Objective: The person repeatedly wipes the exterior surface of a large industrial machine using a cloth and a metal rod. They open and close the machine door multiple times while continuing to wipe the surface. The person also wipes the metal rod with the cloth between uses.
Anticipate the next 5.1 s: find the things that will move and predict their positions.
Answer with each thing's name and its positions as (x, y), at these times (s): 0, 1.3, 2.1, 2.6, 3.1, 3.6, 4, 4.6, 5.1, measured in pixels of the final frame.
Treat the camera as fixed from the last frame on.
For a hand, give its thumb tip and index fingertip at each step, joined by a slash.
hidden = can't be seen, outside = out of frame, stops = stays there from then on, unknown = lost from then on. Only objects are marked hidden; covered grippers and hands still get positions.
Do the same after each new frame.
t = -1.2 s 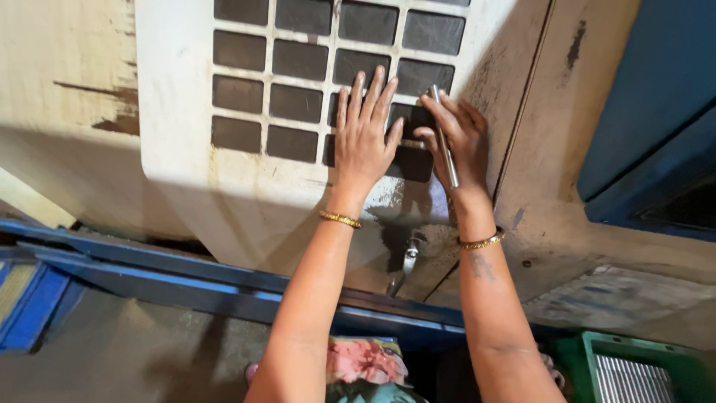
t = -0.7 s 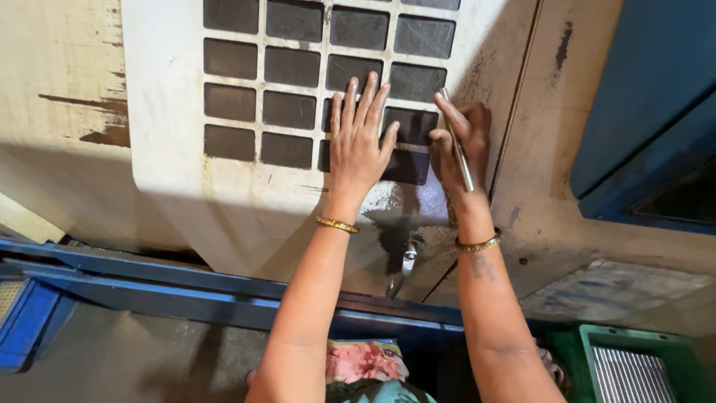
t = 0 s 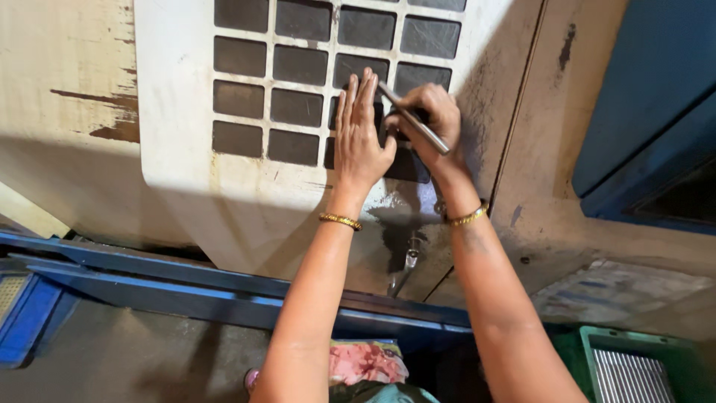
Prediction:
metal rod: (414, 118) (443, 118) (429, 124) (419, 132) (433, 120) (430, 121) (427, 126) (434, 126) (431, 131)
left hand: (389, 131)/(370, 75) (387, 123)/(373, 78) (387, 123)/(374, 79) (378, 129)/(366, 78) (375, 127)/(368, 78) (374, 129)/(369, 78) (375, 128)/(369, 79) (388, 125)/(394, 104) (384, 125)/(392, 105)
right hand: (388, 118)/(404, 103) (421, 101)/(432, 106) (400, 112)/(418, 110) (384, 134)/(406, 122) (400, 113)/(421, 105) (399, 110)/(421, 108) (392, 122)/(415, 113) (398, 129)/(414, 117) (405, 124)/(412, 120)

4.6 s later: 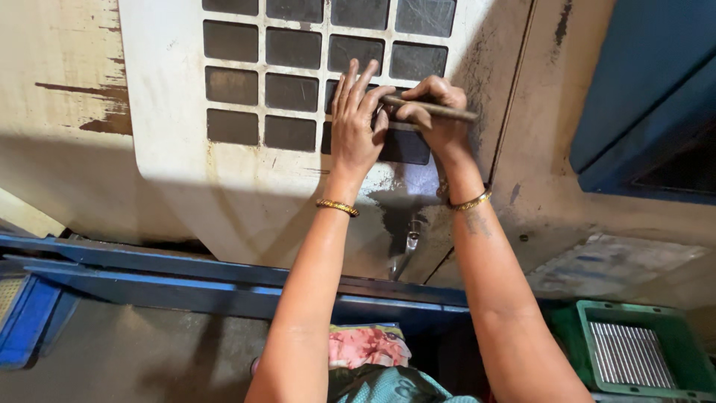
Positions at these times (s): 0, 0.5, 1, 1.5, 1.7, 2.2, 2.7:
metal rod: (430, 107) (428, 113) (420, 276) (408, 301) (413, 298) (405, 298) (402, 303)
left hand: (383, 108)/(389, 87) (380, 108)/(387, 88) (400, 281)/(403, 271) (387, 321)/(391, 310) (398, 327)/(402, 317) (391, 295)/(392, 291) (396, 300)/(395, 300)
right hand: (395, 112)/(410, 99) (401, 106)/(408, 102) (400, 283)/(412, 276) (413, 308)/(411, 289) (409, 304)/(408, 286) (411, 309)/(404, 294) (409, 314)/(404, 300)

